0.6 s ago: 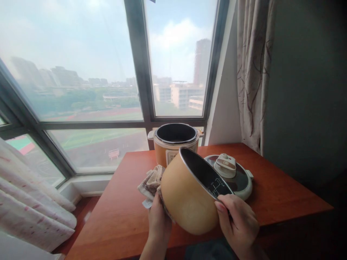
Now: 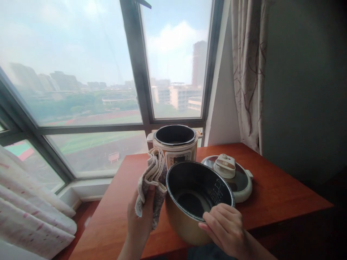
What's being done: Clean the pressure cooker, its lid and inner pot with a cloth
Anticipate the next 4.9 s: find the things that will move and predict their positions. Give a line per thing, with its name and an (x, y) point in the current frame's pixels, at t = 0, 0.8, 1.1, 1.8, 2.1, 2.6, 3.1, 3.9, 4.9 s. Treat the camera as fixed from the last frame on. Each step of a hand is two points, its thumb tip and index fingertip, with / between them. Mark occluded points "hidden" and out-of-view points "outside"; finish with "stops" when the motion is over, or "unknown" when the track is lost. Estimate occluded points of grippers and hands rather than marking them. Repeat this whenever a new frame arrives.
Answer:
gold inner pot with black interior: (198, 200) (189, 190) (185, 186) (188, 196) (189, 197) (178, 206) (175, 205) (176, 204) (143, 188)
grey patterned cloth: (153, 181) (188, 210) (197, 211) (187, 225) (199, 222) (206, 210) (208, 193) (222, 219) (199, 204)
left hand: (155, 183)/(152, 180) (177, 234)/(188, 211) (200, 235)/(209, 218) (162, 199)/(157, 196) (161, 191)/(158, 182) (159, 181)/(162, 175) (161, 176)/(164, 172) (151, 173)/(150, 170) unknown

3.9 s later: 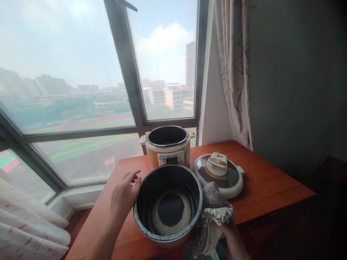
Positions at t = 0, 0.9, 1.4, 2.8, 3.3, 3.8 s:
gold inner pot with black interior: (169, 206) (134, 192) (109, 182) (166, 126) (167, 133) (168, 136)
grey patterned cloth: (213, 217) (192, 204) (174, 206) (176, 209) stops
right hand: (217, 227)/(214, 214) (193, 204)/(192, 189) (165, 226)/(163, 205) (185, 117)/(183, 119) (184, 129)/(186, 129) (184, 135)/(186, 133)

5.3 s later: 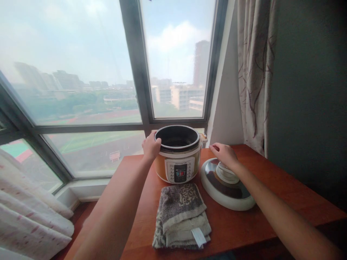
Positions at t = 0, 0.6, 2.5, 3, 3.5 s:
pressure cooker lid: (228, 183) (227, 183) (176, 136) stops
right hand: (210, 147)/(211, 149) (220, 169)/(225, 165) (167, 125)/(174, 122) (169, 126)/(175, 124) (183, 125)/(187, 120)

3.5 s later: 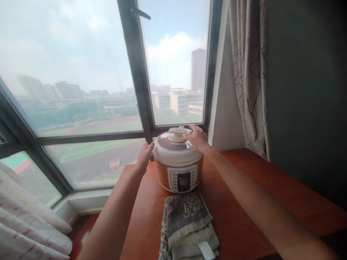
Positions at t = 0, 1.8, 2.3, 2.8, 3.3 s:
pressure cooker lid: (178, 144) (200, 143) (219, 144) stops
gold and white pressure cooker body: (179, 170) (200, 170) (218, 171) stops
right hand: (185, 132)/(188, 126) (224, 138)/(227, 144) unknown

